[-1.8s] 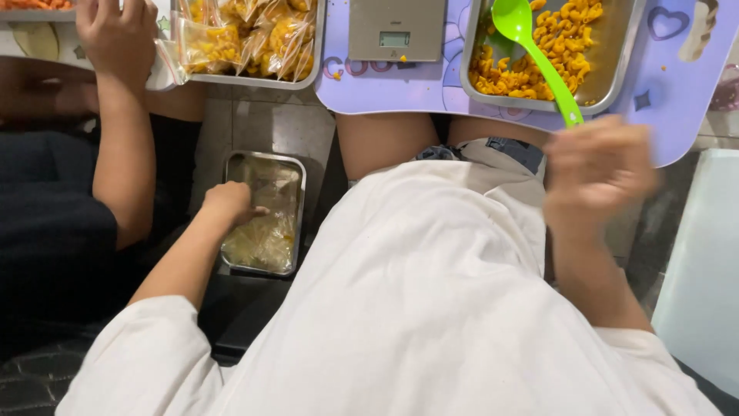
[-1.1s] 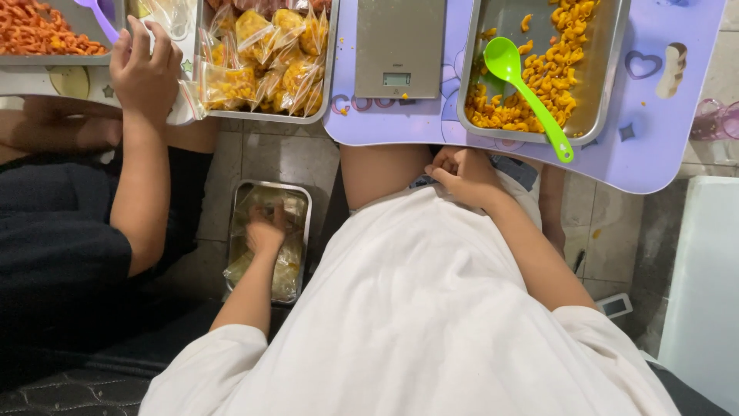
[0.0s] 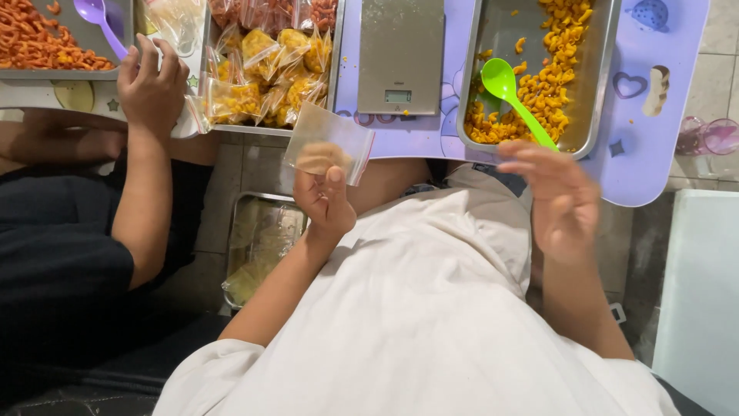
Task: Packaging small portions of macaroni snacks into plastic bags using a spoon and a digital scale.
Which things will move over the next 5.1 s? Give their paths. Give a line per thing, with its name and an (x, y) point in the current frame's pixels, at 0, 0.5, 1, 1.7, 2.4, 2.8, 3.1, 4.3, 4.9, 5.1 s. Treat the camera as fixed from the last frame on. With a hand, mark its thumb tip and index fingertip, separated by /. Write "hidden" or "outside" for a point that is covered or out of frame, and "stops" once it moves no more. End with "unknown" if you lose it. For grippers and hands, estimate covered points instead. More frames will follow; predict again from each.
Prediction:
green plastic spoon: (522, 111) (522, 111) (522, 111) (522, 111) (522, 111) (522, 111) (522, 111) (526, 116) (593, 98) (532, 127)
small clear zip bag: (330, 144) (415, 149) (471, 188) (454, 199) (457, 210) (465, 210) (460, 206) (454, 200) stops
left hand: (334, 166)/(341, 165) (405, 168)/(406, 177) (474, 234)/(444, 142) (472, 232)/(469, 167) (473, 239)/(475, 182) (472, 243)/(472, 179) (469, 235)/(472, 178) (467, 223)/(459, 175) stops
right hand: (549, 205)/(511, 162) (428, 230)/(404, 204) (472, 190)/(474, 214) (468, 194)/(474, 216) (465, 195)/(474, 198) (467, 189)/(479, 195) (465, 191)/(475, 198) (539, 141)/(554, 135) (612, 126)/(610, 124) (563, 143)/(560, 139)

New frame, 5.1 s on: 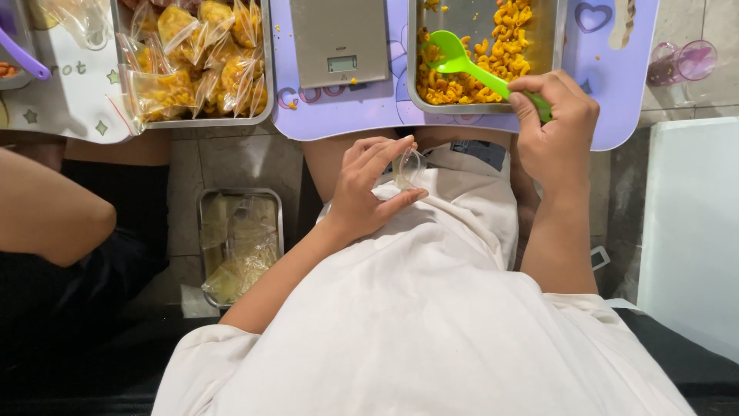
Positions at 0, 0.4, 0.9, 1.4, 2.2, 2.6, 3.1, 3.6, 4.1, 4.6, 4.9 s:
green plastic spoon: (486, 77) (507, 72) (475, 105) (445, 121) (499, 65) (494, 76) (463, 102) (476, 87) (483, 90) (481, 94) (495, 75)
small clear zip bag: (406, 169) (402, 162) (382, 130) (378, 126) (380, 129) (382, 136) stops
left hand: (425, 193)/(410, 142) (419, 183)/(402, 137) (404, 146)/(372, 101) (397, 138)/(364, 94) (401, 147)/(373, 102) (402, 154)/(377, 109) (398, 148)/(371, 105) (401, 151)/(376, 108) stops
right hand: (518, 91)/(514, 87) (540, 93)/(535, 90) (528, 118)/(526, 120) (502, 140)/(493, 144) (524, 88)/(518, 87) (528, 93)/(522, 92) (518, 119)/(513, 122) (509, 100)/(505, 100) (520, 102)/(514, 101) (517, 107)/(512, 104) (528, 97)/(520, 95)

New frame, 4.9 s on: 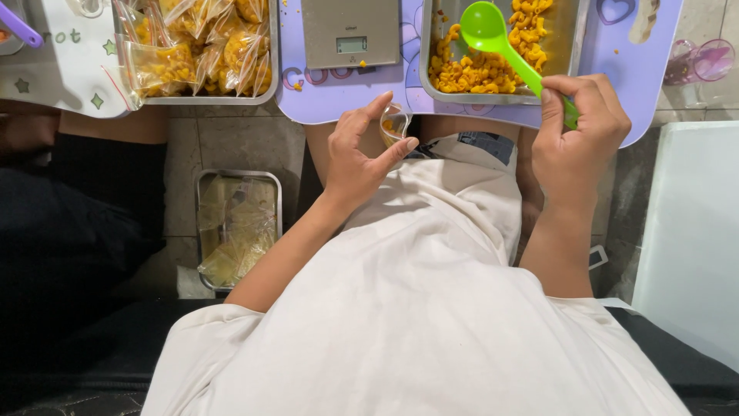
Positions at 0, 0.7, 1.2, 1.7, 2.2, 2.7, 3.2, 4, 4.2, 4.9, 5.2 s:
green plastic spoon: (517, 64) (496, 73) (515, 73) (524, 57) (503, 85) (512, 76) (476, 107) (495, 81) (498, 83) (496, 76) (492, 82)
left hand: (413, 141)/(390, 96) (412, 141)/(390, 96) (412, 141)/(388, 95) (412, 139)/(387, 94) (411, 141)/(388, 95) (411, 138)/(388, 93) (408, 128)/(382, 81) (410, 130)/(378, 84) (408, 130)/(378, 86) (409, 130)/(383, 84) (411, 132)/(384, 85)
right hand: (550, 88)/(542, 86) (526, 92)/(520, 93) (557, 95)/(549, 98) (552, 80)/(544, 79) (540, 97)/(531, 95) (556, 95)/(548, 101) (524, 119)/(521, 124) (526, 96)/(520, 98) (539, 100)/(530, 97) (538, 106)/(532, 110) (526, 100)/(518, 104)

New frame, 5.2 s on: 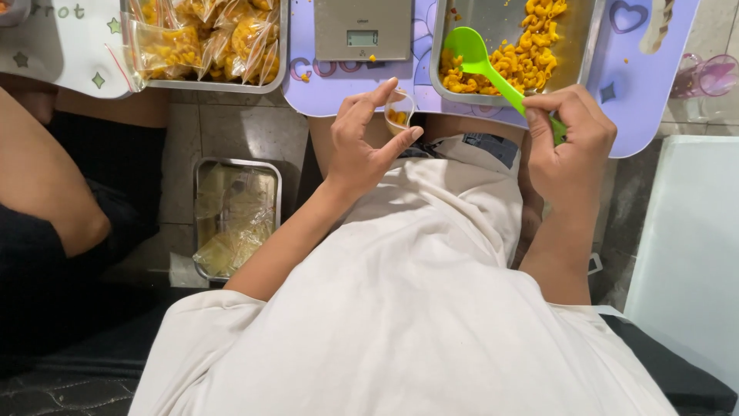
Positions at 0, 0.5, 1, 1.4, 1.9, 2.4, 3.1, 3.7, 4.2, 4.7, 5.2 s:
green plastic spoon: (501, 83) (526, 74) (487, 110) (523, 75) (516, 86) (487, 119) (535, 69) (523, 77) (504, 103) (473, 126) (530, 77)
left hand: (417, 130)/(393, 82) (417, 130)/(393, 83) (417, 129)/(392, 81) (417, 132)/(392, 84) (415, 133)/(393, 86) (417, 132)/(394, 85) (420, 132)/(398, 85) (421, 139)/(402, 92) (423, 137)/(403, 92) (421, 137)/(404, 102) (421, 136)/(400, 91)
right hand: (535, 103)/(527, 106) (566, 100)/(557, 100) (533, 125)/(528, 131) (556, 103)/(546, 108) (551, 107)/(540, 105) (537, 128)/(531, 134) (559, 97)/(551, 100) (563, 99)/(554, 99) (553, 118)/(549, 124) (526, 141)/(521, 145) (577, 105)/(575, 109)

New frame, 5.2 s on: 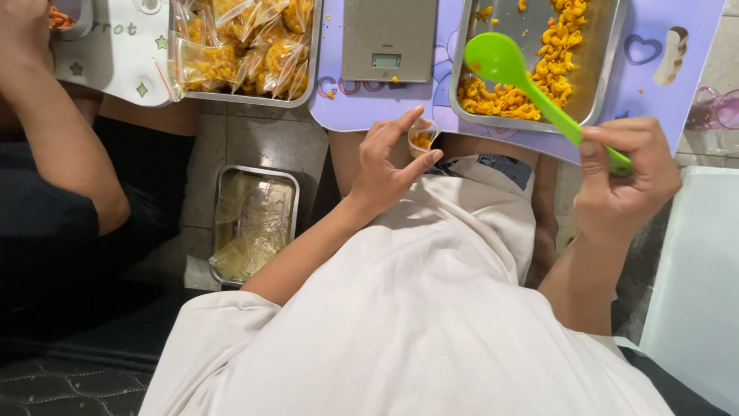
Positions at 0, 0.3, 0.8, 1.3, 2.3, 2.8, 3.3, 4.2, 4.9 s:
green plastic spoon: (544, 103) (579, 110) (535, 77) (605, 5) (592, 68) (581, 88) (605, 99) (501, 150) (571, 106)
right hand: (587, 131)/(586, 135) (615, 113)/(631, 120) (562, 90)/(572, 77) (603, 25)/(599, 15) (601, 121)/(599, 102) (621, 120)/(609, 108) (670, 139)/(651, 125) (577, 188)/(545, 167) (623, 128)/(606, 115)

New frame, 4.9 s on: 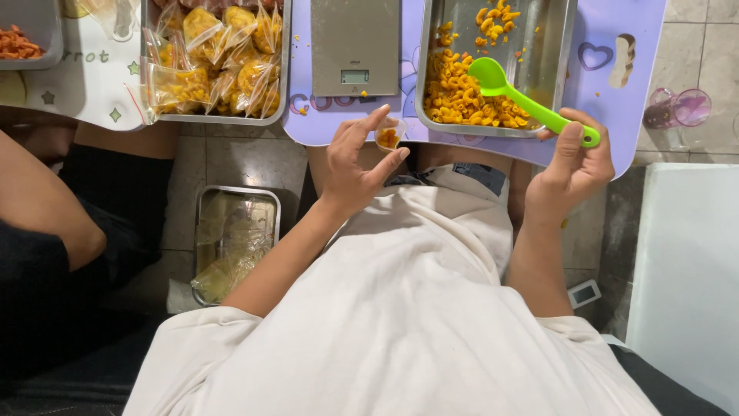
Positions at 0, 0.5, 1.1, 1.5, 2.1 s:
green plastic spoon: (529, 105) (550, 99) (540, 91) (537, 100) (523, 102)
right hand: (578, 123)/(563, 112) (614, 130)/(594, 123) (584, 130)/(573, 115) (605, 120)/(583, 114) (580, 140)/(566, 123)

